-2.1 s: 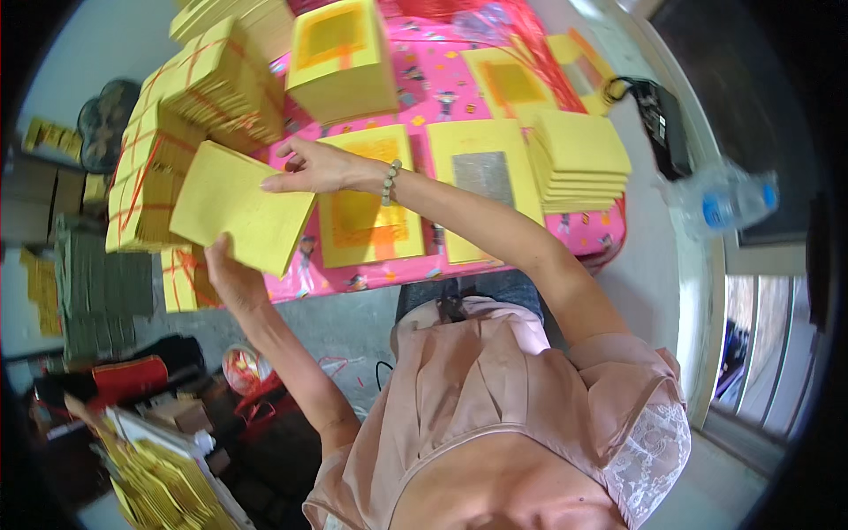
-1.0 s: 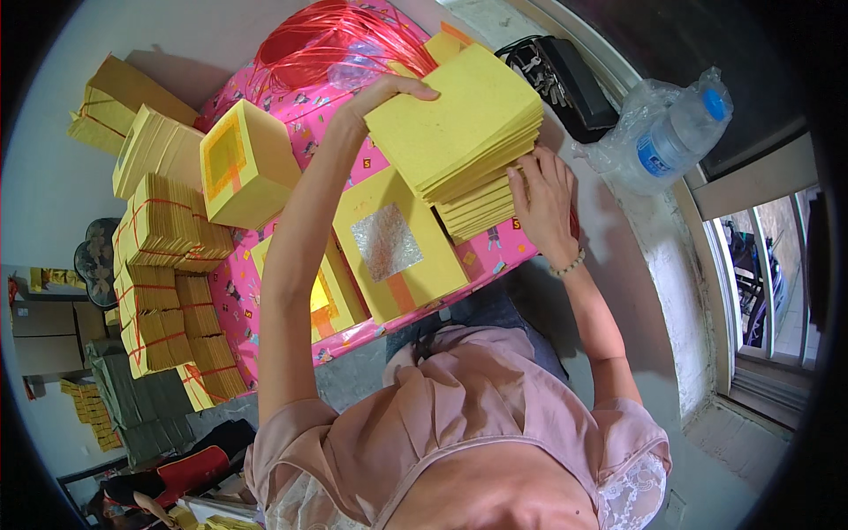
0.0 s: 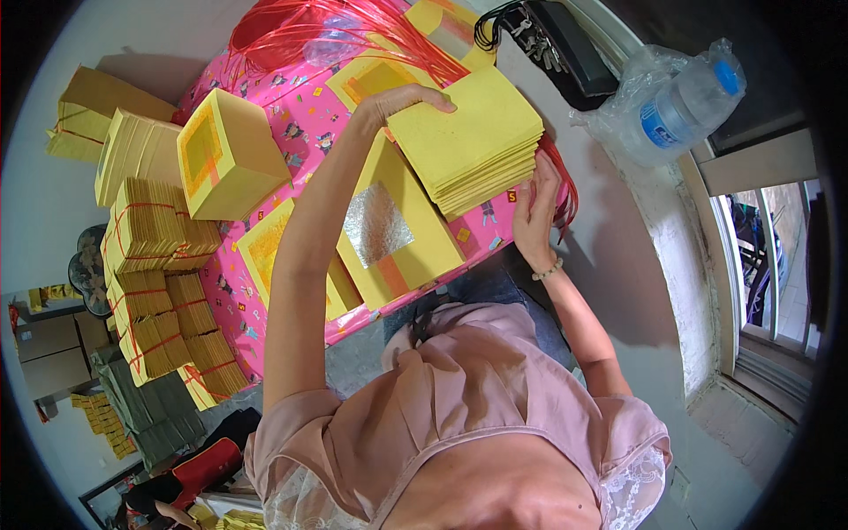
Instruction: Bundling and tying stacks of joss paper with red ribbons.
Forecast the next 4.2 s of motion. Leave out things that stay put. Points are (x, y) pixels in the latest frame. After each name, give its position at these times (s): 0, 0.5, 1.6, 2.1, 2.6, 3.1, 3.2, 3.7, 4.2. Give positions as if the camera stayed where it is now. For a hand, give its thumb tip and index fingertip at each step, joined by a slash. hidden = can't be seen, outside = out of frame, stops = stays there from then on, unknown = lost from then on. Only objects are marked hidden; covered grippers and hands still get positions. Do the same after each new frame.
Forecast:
stack of plain yellow joss paper: (464, 130) (465, 128) (465, 129) (470, 132) (476, 131) stops
red plastic ribbon strand: hidden hidden hidden hidden hidden (541, 111) (536, 102) (482, 123) (479, 148)
left hand: (456, 107)/(455, 111) (457, 108)/(460, 112) (452, 119)/(459, 123) (458, 121)/(460, 123) (457, 124)/(454, 71) (457, 127)/(468, 104) (457, 126)/(467, 105) (456, 122)/(431, 89) (452, 123)/(460, 97)
right hand: (521, 183)/(532, 157) (494, 179)/(537, 166) (450, 208)/(514, 180) (461, 210)/(517, 178) (546, 152)/(547, 139) (552, 132)/(557, 131) (554, 125)/(560, 125) (516, 171)/(525, 168) (506, 207)/(514, 202)

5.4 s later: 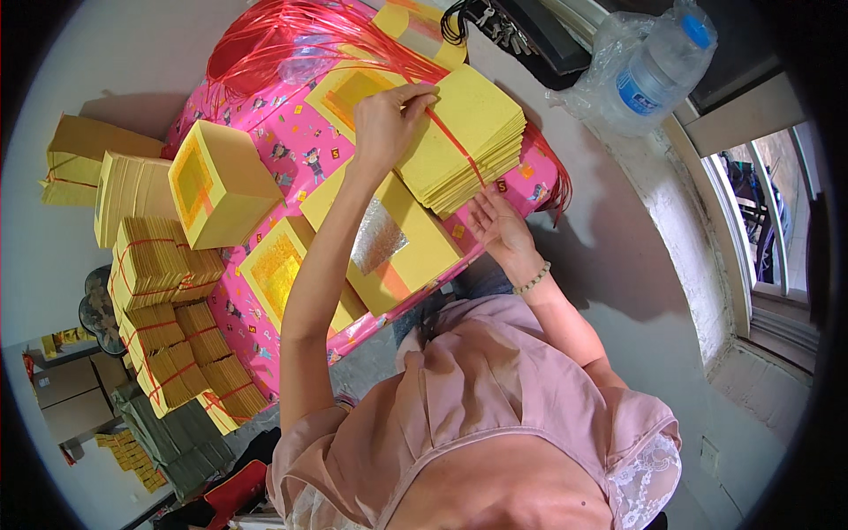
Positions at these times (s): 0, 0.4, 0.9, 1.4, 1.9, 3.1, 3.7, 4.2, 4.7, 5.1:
stack of plain yellow joss paper: (461, 130) (461, 130) (448, 124) (448, 127) (454, 126) (382, 120) (461, 112) (469, 145) (497, 145) (504, 146)
red plastic ribbon strand: (457, 143) (449, 141) (446, 143) (446, 149) (446, 151) (483, 72) (380, 114) (432, 146) (473, 77) (470, 81)
left hand: (431, 98)/(428, 92) (415, 84)/(418, 85) (421, 97)/(415, 102) (426, 115)/(427, 113) (430, 108)/(436, 107) (312, 262)/(329, 238) (397, 122)/(406, 111) (449, 170)/(450, 160) (467, 108)/(458, 97) (468, 104)/(464, 101)
right hand: (490, 188)/(482, 188) (491, 193)/(482, 194) (493, 196)/(483, 198) (489, 199)/(481, 199) (489, 200)/(481, 200) (488, 80)/(479, 77) (482, 56)/(473, 58) (467, 87)/(465, 90) (475, 93)/(474, 86) (480, 92)/(477, 85)

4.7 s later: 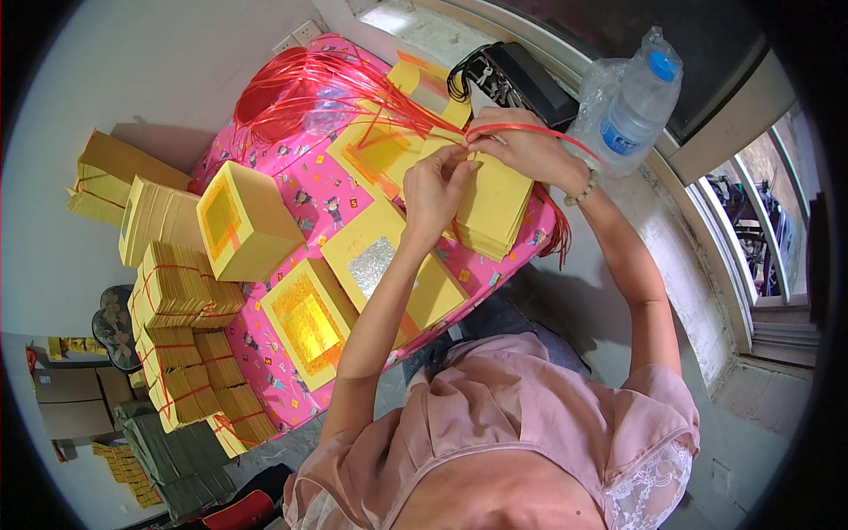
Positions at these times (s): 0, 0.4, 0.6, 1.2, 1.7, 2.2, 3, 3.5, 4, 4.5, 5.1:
red plastic ribbon strand: (474, 134) (472, 137) (480, 141) (460, 157) (462, 155) (450, 169) (444, 175) (445, 175) (447, 178) (462, 164) (476, 171)
left hand: (470, 162)/(463, 152) (471, 158)/(468, 156) (474, 158)/(472, 157) (470, 158)/(470, 156) (471, 159)/(472, 154) (460, 162)/(455, 156) (455, 157)/(453, 159) (458, 159)/(454, 159) (458, 159)/(455, 160) (462, 164)/(461, 150) (470, 178)/(474, 168)
right hand: (475, 149)/(475, 142) (479, 148)/(477, 141) (501, 150)/(510, 145) (502, 159)/(518, 158) (500, 160)/(516, 157) (498, 165)/(511, 161) (509, 215)/(529, 173) (513, 236)/(535, 186) (541, 197)/(535, 172) (471, 153)/(471, 146) (485, 141)/(492, 137)

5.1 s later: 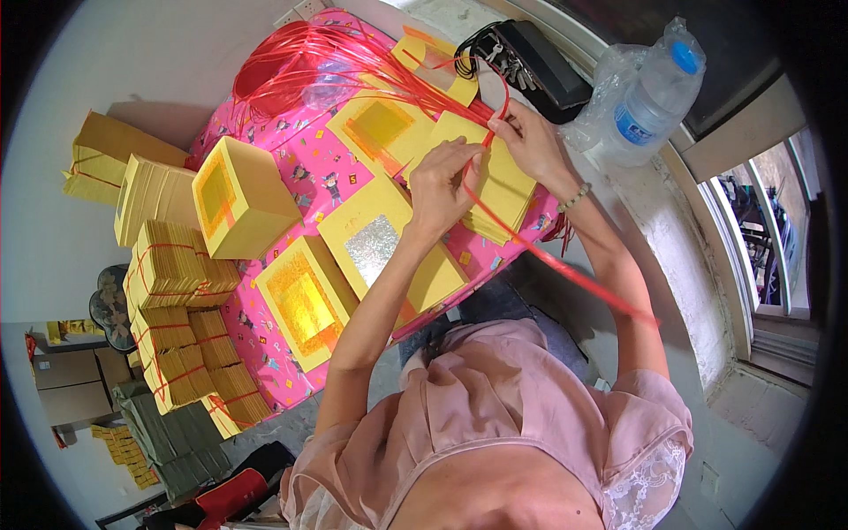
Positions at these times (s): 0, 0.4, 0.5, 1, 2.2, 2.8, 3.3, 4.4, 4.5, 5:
stack of plain yellow joss paper: (488, 183) (491, 186) (490, 184) (491, 180) (485, 179) (483, 182) (483, 182) (465, 192) (468, 193) (486, 180)
red plastic ribbon strand: (482, 150) (483, 154) (484, 149) (485, 145) (479, 164) (475, 168) (470, 167) (456, 185) (450, 206) (479, 179)
left hand: (476, 157)/(480, 147) (473, 161)/(471, 153) (471, 159)/(468, 150) (471, 156)/(463, 149) (469, 188)/(471, 177) (457, 178)/(457, 171) (445, 149)/(442, 156) (417, 153)/(421, 154) (413, 149)/(418, 150) (418, 146)/(428, 147)
right hand: (493, 120)/(500, 117) (497, 125)/(507, 124) (500, 127)/(508, 125) (534, 130)/(524, 133) (490, 121)/(494, 125) (541, 135)/(547, 138) (561, 210)/(553, 211) (528, 212)/(530, 211) (540, 202)/(538, 199) (557, 187)/(554, 185)

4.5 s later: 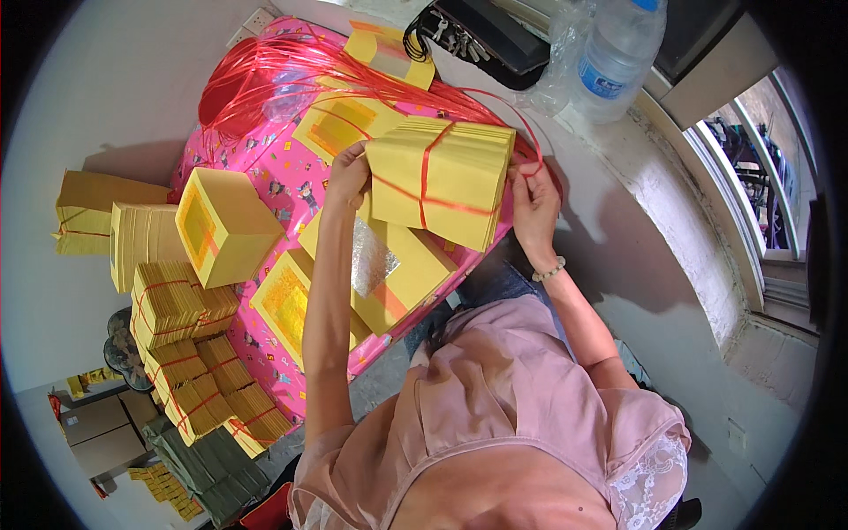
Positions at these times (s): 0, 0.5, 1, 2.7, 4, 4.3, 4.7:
stack of plain yellow joss paper: (439, 180) (453, 163) (463, 169) (453, 180) stops
red plastic ribbon strand: (424, 196) (447, 163) (459, 168) (398, 147) (387, 146) (392, 150) (396, 142)
left hand: (376, 145)/(382, 145) (379, 141)/(390, 141) (400, 142)/(408, 149) (390, 155)/(392, 149) (378, 143)/(397, 144) (382, 145)/(393, 144) (391, 150)/(388, 141)
right hand: (515, 174)/(514, 172) (530, 156)/(527, 155) (540, 143)/(532, 142) (415, 152)/(432, 146) (372, 139)/(367, 134) (407, 163)/(400, 157) (401, 137)/(398, 140)

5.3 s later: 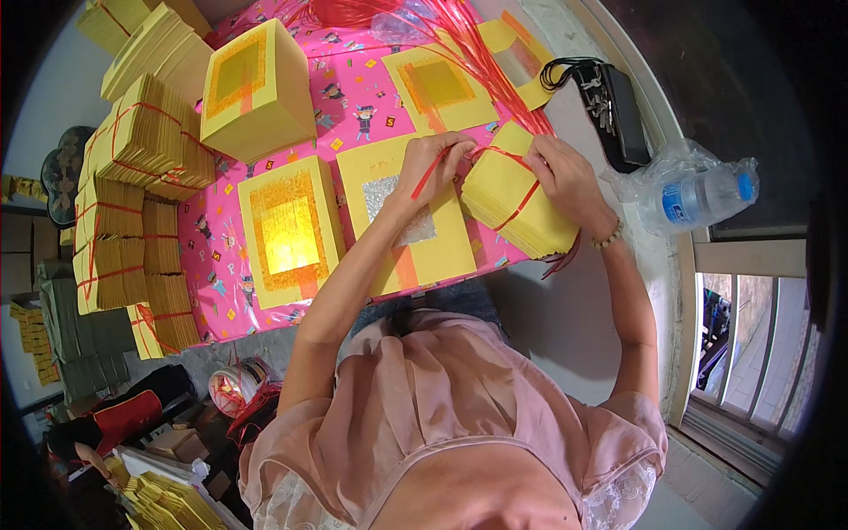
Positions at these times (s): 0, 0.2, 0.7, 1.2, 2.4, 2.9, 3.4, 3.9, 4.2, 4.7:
red plastic ribbon strand: (490, 150) (490, 148) (497, 154) (497, 153) (513, 142) (513, 150) (511, 156) (506, 149) (507, 148) (504, 155)
left hand: (468, 143)/(470, 136) (465, 141)/(469, 148) (486, 143)/(488, 144) (472, 134)/(481, 144) (508, 139)/(509, 142) (507, 139)/(511, 144) (503, 159)/(503, 152) (497, 148)/(506, 138) (501, 149)/(508, 137) (483, 149)/(479, 145)
right hand: (531, 158)/(538, 156) (533, 163)/(542, 162) (535, 169)/(544, 168) (536, 171)/(546, 173) (524, 150)/(534, 143) (520, 154)/(531, 149) (523, 160)/(524, 149) (518, 158)/(520, 152) (516, 147)/(513, 140) (524, 162)/(532, 157)

